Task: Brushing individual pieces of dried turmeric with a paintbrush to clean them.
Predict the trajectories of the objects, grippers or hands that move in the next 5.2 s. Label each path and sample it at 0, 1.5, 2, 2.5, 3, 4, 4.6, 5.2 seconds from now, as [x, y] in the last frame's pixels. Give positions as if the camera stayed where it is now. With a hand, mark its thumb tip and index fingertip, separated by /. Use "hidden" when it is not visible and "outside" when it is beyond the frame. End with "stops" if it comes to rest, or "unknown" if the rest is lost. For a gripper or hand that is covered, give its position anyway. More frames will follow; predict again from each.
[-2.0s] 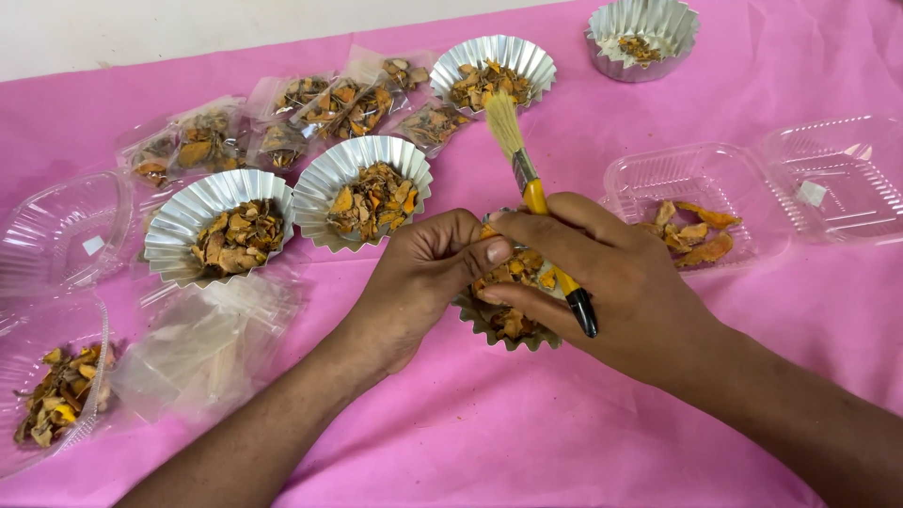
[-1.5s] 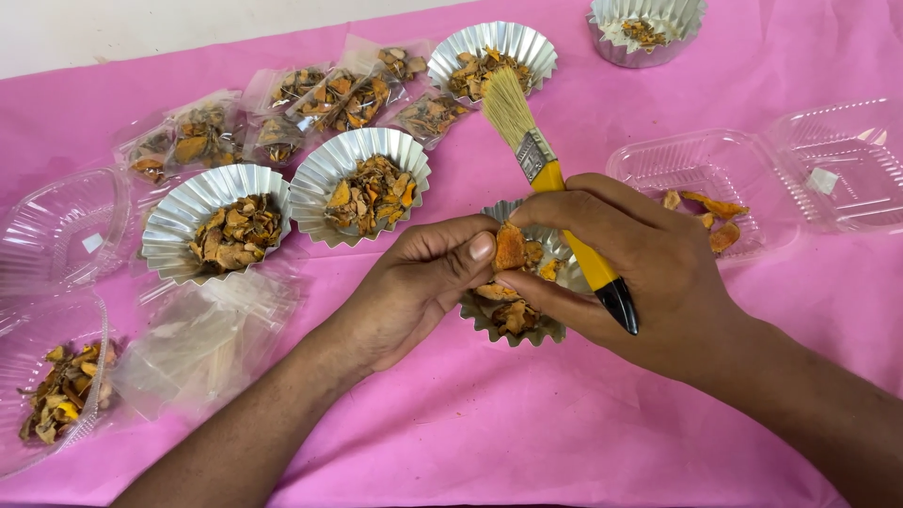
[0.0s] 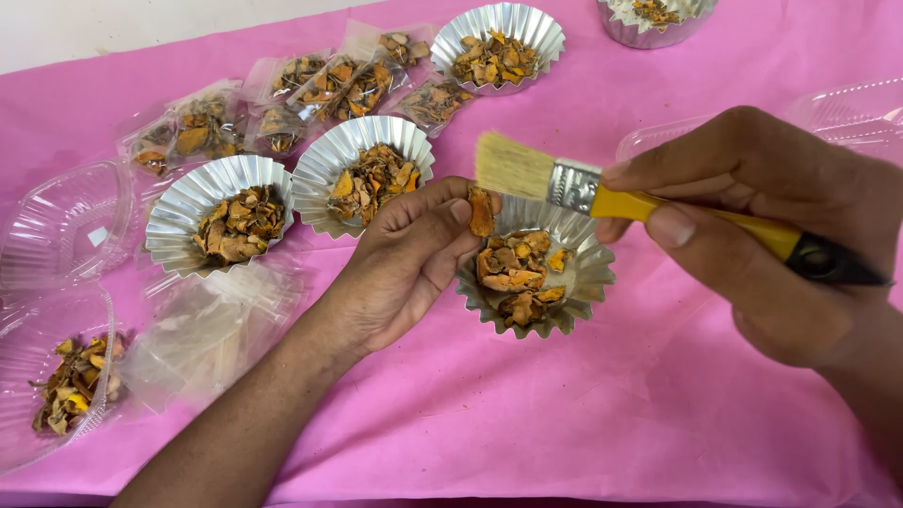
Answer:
yellow-handled paintbrush: [663, 213] [653, 260] [564, 181] [740, 92] [500, 243] [511, 243] [583, 174] [616, 191]
dried turmeric slice: [481, 210] hidden [530, 253] hidden hidden hidden hidden hidden
left hand: [469, 212]/[492, 204] [471, 218]/[497, 208] [517, 241]/[551, 231] [478, 254]/[480, 270] [462, 228]/[474, 237] [477, 248]/[488, 244] [511, 275]/[507, 295] [499, 257]/[508, 273]
right hand: [655, 221]/[611, 189] [632, 277]/[589, 274] [536, 293]/[520, 210] [669, 177]/[677, 120] [493, 304]/[513, 313] [556, 301]/[542, 311] [563, 210]/[537, 203] [590, 213]/[562, 199]

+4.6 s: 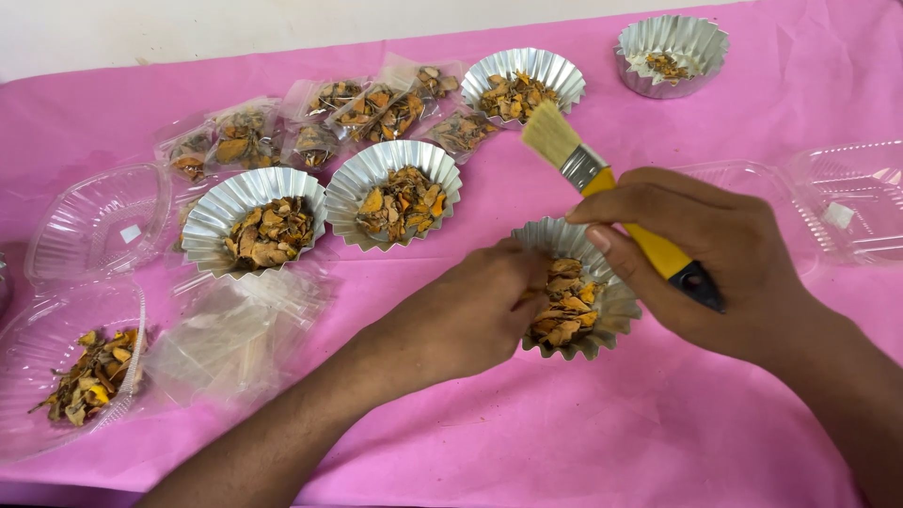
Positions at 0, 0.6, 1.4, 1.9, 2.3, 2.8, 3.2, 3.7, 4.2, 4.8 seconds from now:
yellow-handled paintbrush: [618, 205] [645, 221] [679, 270] [689, 257] [676, 262] [685, 244] [677, 275] [679, 240] [608, 233] [597, 220]
long orange dried turmeric slice: hidden hidden [521, 248] [522, 250] [523, 251] [525, 253] [526, 251] [527, 249] [554, 265] [548, 235]
left hand: [537, 293]/[532, 311] [525, 276]/[533, 291] [513, 255]/[514, 262] [513, 262]/[519, 263] [515, 257]/[525, 254] [517, 257]/[521, 266] [516, 256]/[523, 259] [515, 260]/[520, 262] [534, 282]/[530, 292] [531, 249]/[569, 226]
right hand: [598, 235]/[574, 227] [621, 239]/[596, 225] [697, 280]/[671, 236] [671, 273]/[648, 243] [666, 267]/[646, 251] [696, 270]/[681, 229] [671, 284]/[657, 273] [683, 268]/[661, 232] [592, 261]/[566, 244] [565, 252]/[563, 247]

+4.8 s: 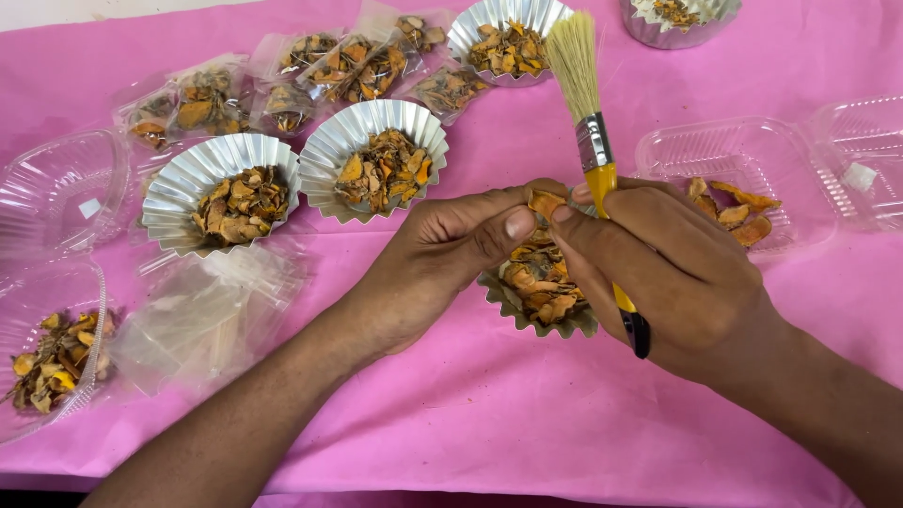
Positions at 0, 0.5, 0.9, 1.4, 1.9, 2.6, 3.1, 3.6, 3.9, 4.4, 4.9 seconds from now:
yellow-handled paintbrush: [604, 186] [650, 204] [573, 181] [585, 191] [576, 198] [675, 263] [660, 290] [662, 287] [654, 297] [674, 253] [679, 235]
long orange dried turmeric slice: [546, 205] [516, 201] [532, 229] [536, 235] [528, 239] [503, 189] [499, 184] [503, 184] [508, 189] [510, 196] [510, 212]
left hand: [527, 221]/[570, 193] [506, 195]/[510, 237] [527, 216]/[513, 262] [511, 234]/[565, 235] [509, 228]/[561, 222] [491, 193]/[526, 195] [490, 194]/[525, 193] [492, 196]/[532, 193] [498, 199]/[534, 194] [494, 202]/[534, 196] [496, 202]/[533, 205]
right hand: [565, 224]/[564, 218] [635, 213]/[596, 174] [537, 254]/[531, 195] [539, 277]/[542, 195] [535, 276]/[536, 199] [673, 236]/[640, 222] [647, 264]/[610, 259] [651, 268]/[630, 257] [640, 283]/[614, 283] [683, 235]/[645, 225] [686, 247]/[652, 211]

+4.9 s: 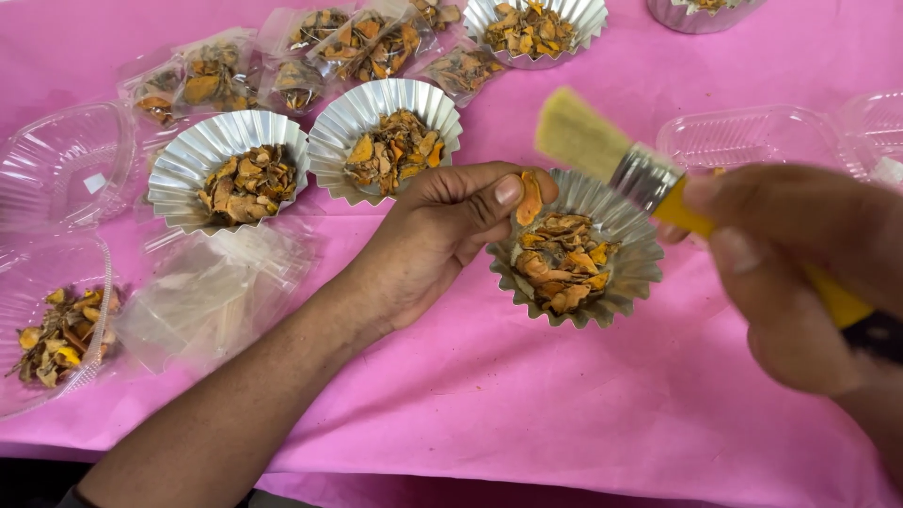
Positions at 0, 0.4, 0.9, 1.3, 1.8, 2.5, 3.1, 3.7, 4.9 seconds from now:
yellow-handled paintbrush: [713, 226] [696, 285] [680, 144] [894, 66] [741, 105] [657, 155] [679, 161] [754, 170] [741, 239]
long orange dried turmeric slice: [529, 198] [529, 192] [579, 227] [758, 177] hidden hidden hidden hidden hidden
broad brownish dried turmeric slice: hidden hidden hidden hidden hidden [569, 230] [571, 236] [541, 198] [536, 196]
left hand: [516, 186]/[553, 191] [517, 193]/[554, 187] [572, 216]/[603, 239] [573, 240]/[553, 262] [566, 244]/[549, 259] [560, 230]/[558, 253] [543, 244]/[600, 232] [526, 218]/[563, 202] [538, 212]/[559, 223]
right hand: [719, 239]/[685, 199] [704, 255]/[640, 261] [602, 216]/[593, 192] [751, 145]/[771, 140] [651, 201]/[637, 172] [562, 261]/[562, 207] [563, 267]/[569, 201] outside/[804, 107] [898, 221]/[738, 227]

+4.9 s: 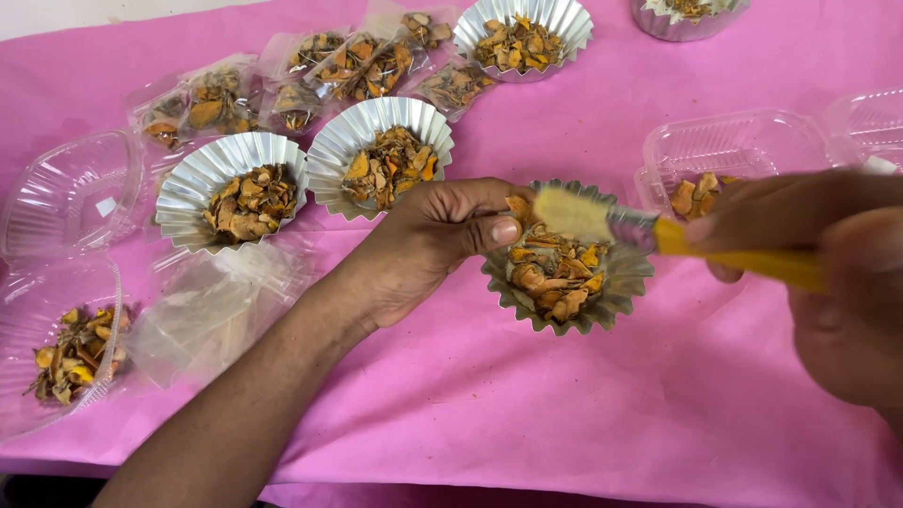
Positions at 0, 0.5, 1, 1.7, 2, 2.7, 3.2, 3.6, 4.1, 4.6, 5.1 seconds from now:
yellow-handled paintbrush: [713, 246] [695, 294] [701, 257] [700, 288] [704, 273] [585, 186] [593, 187] [711, 160] [694, 247] [678, 274] [678, 275]
broad brownish dried turmeric slice: [519, 209] [516, 197] [516, 196] [510, 196] [514, 198] [553, 224] [552, 231] [525, 205] [509, 179] [517, 180] [521, 179]
left hand: [521, 224]/[544, 234] [508, 218]/[537, 199] [510, 213]/[555, 211] [500, 219]/[536, 196] [511, 220]/[543, 201] [536, 220]/[538, 243] [524, 227]/[562, 238] [498, 210]/[540, 214] [491, 189]/[525, 185] [500, 200]/[537, 195] [503, 198]/[536, 201]
right hand: [851, 226]/[713, 234] [782, 253]/[665, 278] [770, 254]/[679, 241] [784, 233]/[657, 263] [847, 216]/[701, 261] [535, 249]/[547, 204] [550, 240]/[558, 209] [738, 165]/[701, 144] [746, 250]/[685, 220] [692, 261]/[637, 244] [700, 267]/[646, 248]

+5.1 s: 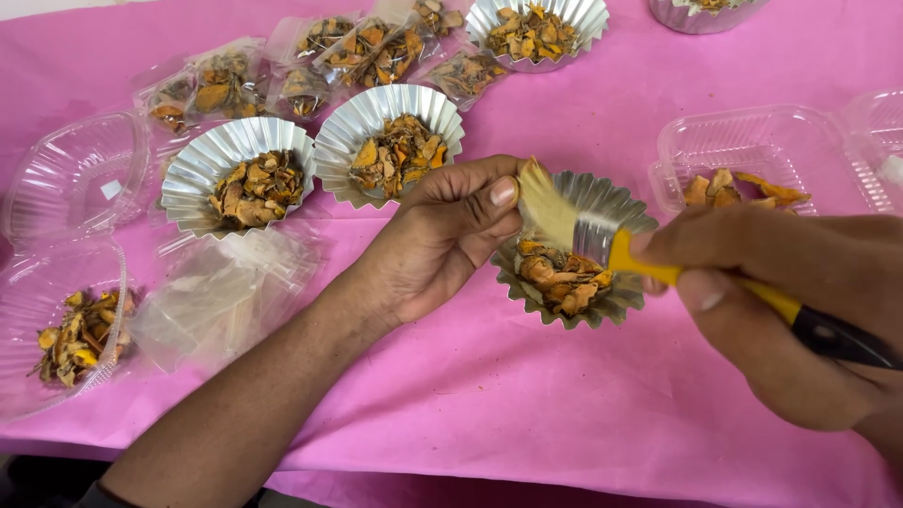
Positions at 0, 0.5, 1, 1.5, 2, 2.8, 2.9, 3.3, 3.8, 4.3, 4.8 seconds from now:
yellow-handled paintbrush: [691, 271] [702, 222] [692, 265] [691, 243] [695, 189] [688, 186] [697, 174] [682, 202] [693, 195] [698, 218] [691, 119]
broad brownish dried turmeric slice: [532, 171] [530, 181] [529, 198] [533, 197] [530, 195] [524, 192] [523, 192] [522, 192] [520, 192] [518, 187] [576, 219]
left hand: [513, 190]/[547, 194] [511, 197]/[527, 223] [508, 198]/[547, 210] [510, 199]/[523, 226] [504, 192]/[541, 205] [507, 193]/[526, 217] [507, 193]/[524, 220] [503, 190]/[511, 220] [504, 191]/[499, 226] [503, 188]/[476, 227] [556, 225]/[588, 230]
right hand: [715, 263]/[659, 243] [764, 211]/[709, 185] [747, 242]/[683, 241] [747, 225]/[690, 221] [761, 188]/[704, 162] [750, 191]/[699, 166] [768, 185]/[709, 154] [752, 193]/[702, 174] [741, 209]/[689, 203] [754, 233]/[697, 224] [616, 208]/[601, 170]

